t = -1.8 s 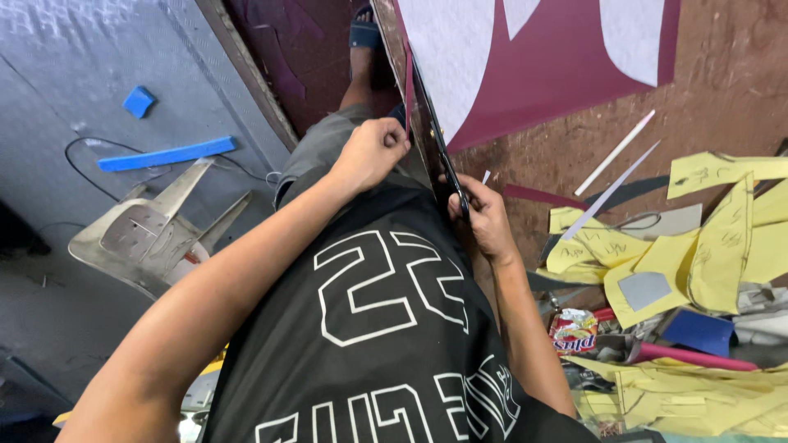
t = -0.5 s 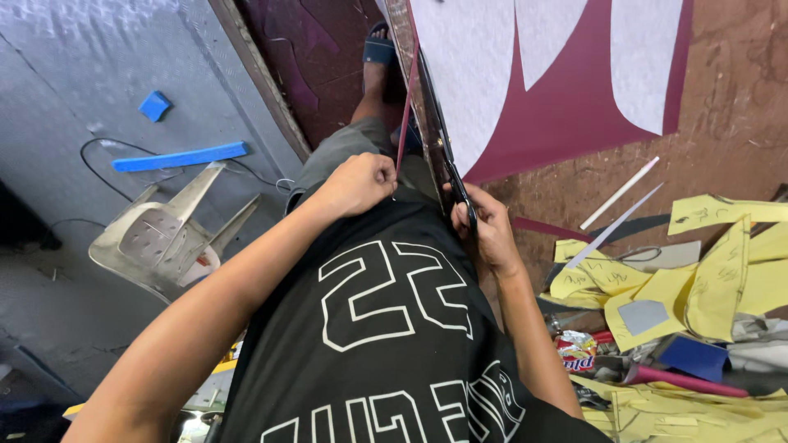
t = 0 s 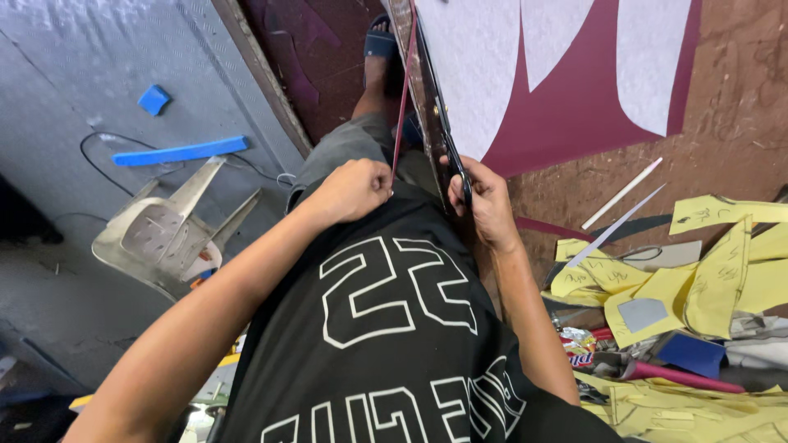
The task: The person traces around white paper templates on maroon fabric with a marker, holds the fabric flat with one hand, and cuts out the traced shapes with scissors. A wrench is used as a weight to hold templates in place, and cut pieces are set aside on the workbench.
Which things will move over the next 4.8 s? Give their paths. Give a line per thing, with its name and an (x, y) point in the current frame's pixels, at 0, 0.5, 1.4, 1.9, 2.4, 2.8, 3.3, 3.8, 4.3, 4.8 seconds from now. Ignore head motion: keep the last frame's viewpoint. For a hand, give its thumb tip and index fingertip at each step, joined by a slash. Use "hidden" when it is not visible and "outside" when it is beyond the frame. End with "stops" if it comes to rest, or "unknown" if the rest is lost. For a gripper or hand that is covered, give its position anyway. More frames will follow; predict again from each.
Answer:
black tailor scissors: (445, 123) (439, 101) (433, 63) (426, 38) (424, 19) (420, 8) outside outside outside outside
thin maroon fabric strip: (403, 111) (389, 101) (356, 102) (338, 91) (323, 86) (315, 72) (300, 56) (285, 53) (270, 35) (264, 45)
left hand: (387, 193)/(383, 190) (365, 198)/(363, 198) (322, 205)/(316, 206) (288, 215)/(284, 212) (266, 213)/(266, 208) (242, 209)/(242, 205) (222, 196)/(225, 195) (197, 179)/(194, 176) (187, 143)/(181, 139) (176, 136)/(177, 135)
right hand: (453, 176)/(443, 160) (447, 160)/(438, 143) (439, 120)/(431, 105) (433, 99)/(423, 85) (428, 81)/(419, 67) (426, 72)/(416, 58) (426, 66)/(415, 54) (423, 51)/(407, 42) (411, 40)/(401, 28) (406, 22)/(397, 10)

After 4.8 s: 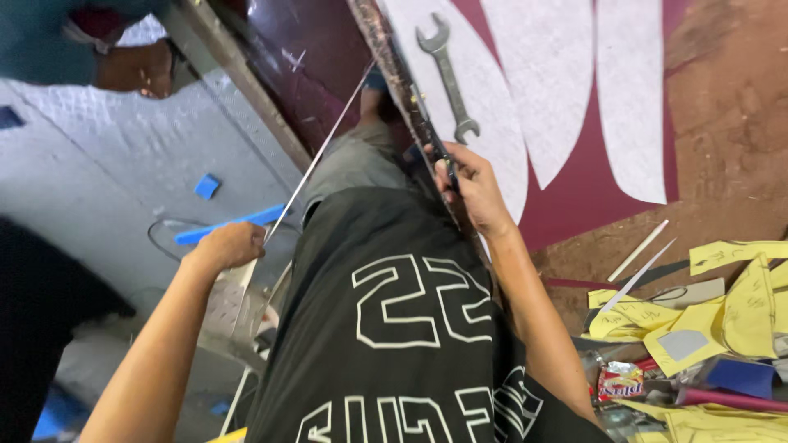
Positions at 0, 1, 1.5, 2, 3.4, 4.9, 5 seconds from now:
black tailor scissors: (421, 111) (415, 87) (410, 85) (407, 178) (424, 314) (442, 303) (444, 300)
thin maroon fabric strip: (314, 162) (305, 152) (249, 244) hidden hidden hidden hidden
left hand: (257, 249)/(256, 246) (243, 264)/(243, 259) (235, 268)/(235, 264) (249, 168)/(248, 162) (466, 248)/(496, 243) stops
right hand: (437, 166)/(427, 153) (427, 142)/(417, 128) (423, 135)/(412, 121) (434, 212)/(422, 191) (405, 351)/(408, 331) (423, 342)/(430, 319) (427, 341)/(432, 318)

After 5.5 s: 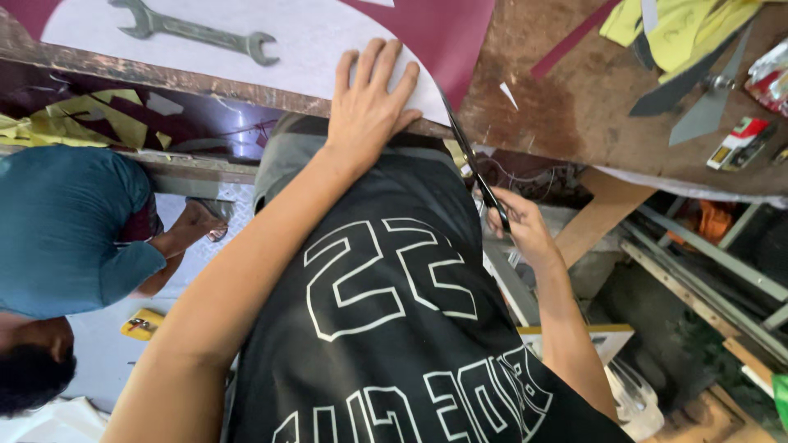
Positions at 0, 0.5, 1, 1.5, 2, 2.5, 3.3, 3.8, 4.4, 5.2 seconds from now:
black tailor scissors: (477, 172) (480, 156) (480, 132) (477, 112) (469, 96) (454, 80) (450, 62) (448, 43) (431, 21) outside
left hand: (413, 114)/(412, 64) (416, 115)/(414, 62) (393, 96)/(371, 36) (391, 94)/(345, 13) (385, 89)/(324, 6) (385, 94)/(317, 8) (380, 85)/(315, 5) (359, 67)/(309, 5) (349, 64)/outside (342, 65)/outside
right hand: (495, 217)/(481, 194) (499, 202)/(486, 179) (504, 182)/(491, 163) (507, 162)/(495, 144) (507, 146)/(491, 130) (497, 130)/(480, 115) (501, 112)/(482, 100) (505, 90)/(485, 78) (494, 62)/(476, 53) (468, 30)/(447, 26)

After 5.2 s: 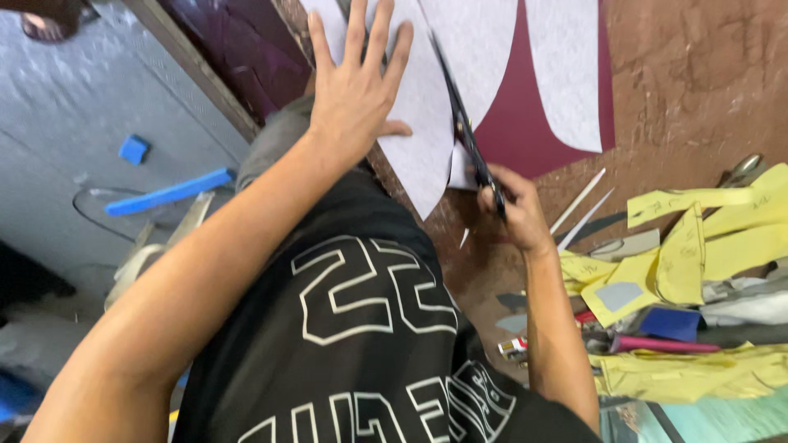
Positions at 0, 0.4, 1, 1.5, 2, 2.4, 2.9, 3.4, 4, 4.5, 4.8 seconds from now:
black tailor scissors: (468, 135) (466, 122) (469, 105) (465, 96) (468, 89) (468, 86) (465, 63) (461, 38) (443, 2) outside outside
left hand: (406, 130)/(403, 23) (406, 134)/(406, 24) (408, 136)/(408, 32) (385, 82)/outside (376, 76)/outside (365, 80)/outside (357, 80)/outside (342, 49)/outside (333, 34)/outside (327, 31)/outside (325, 27)/outside
right hand: (483, 193)/(473, 175) (485, 185)/(474, 166) (491, 167)/(480, 149) (489, 159)/(475, 144) (495, 149)/(482, 136) (499, 152)/(484, 137) (497, 124)/(482, 109) (498, 101)/(481, 89) (489, 71)/(472, 61) (483, 42)/(466, 33) (487, 26)/(470, 13)

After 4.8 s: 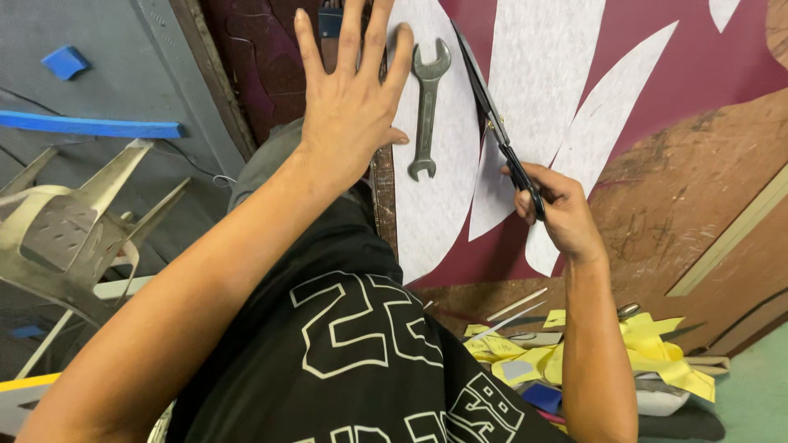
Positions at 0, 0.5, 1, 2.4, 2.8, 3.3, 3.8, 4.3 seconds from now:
black tailor scissors: (495, 126) (504, 108) (507, 88) (518, 5) (601, 118) (524, 278) (489, 303) (484, 313)
steel open-end wrench: (427, 111) (427, 111) (427, 111) (427, 111) (427, 111) (408, 111) (523, 43) (525, 39)
white half-oval pattern piece: (440, 135) (440, 135) (440, 135) (440, 135) (440, 135) (440, 135) (440, 135) (400, 166)
left hand: (401, 138)/(401, 29) (401, 133)/(403, 24) (400, 135)/(403, 21) (400, 139)/(402, 14) (400, 128)/(445, 69) (426, 129)/(432, 129) (528, 58)/(528, 66) (399, 174)/(435, 165)
right hand: (516, 194)/(505, 171) (528, 176)/(518, 153) (537, 154)/(527, 131) (569, 83)/(557, 52) (590, 202)/(565, 174) (498, 326)/(484, 296) (443, 313)/(445, 302) (435, 300)/(452, 310)

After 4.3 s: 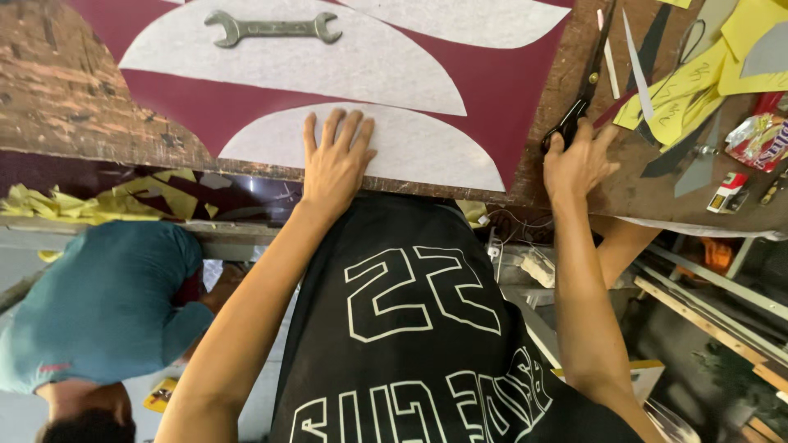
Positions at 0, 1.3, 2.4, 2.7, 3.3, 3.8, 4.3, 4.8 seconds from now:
maroon fabric sheet: (480, 84) (459, 67) (494, 63) (444, 37) stops
white half-oval pattern piece: (369, 148) (369, 155) (381, 153) stops
white curved paper template: (295, 52) (295, 52) (295, 52) (294, 43) (330, 52) (333, 50) stops
left hand: (372, 152)/(369, 120) (269, 106)/(260, 79) (405, 149)/(414, 117) (365, 133)/(359, 108) (344, 93)/(334, 68) (347, 94)/(332, 68) (357, 87)/(333, 58) (378, 85)/(345, 47)
right hand: (557, 135)/(582, 118) (457, 105)/(472, 79) (556, 53)/(564, 38) (452, 74)/(452, 48) (437, 83)/(442, 61) (438, 84)/(446, 64) (445, 75)/(452, 71) (424, 90)/(411, 49)

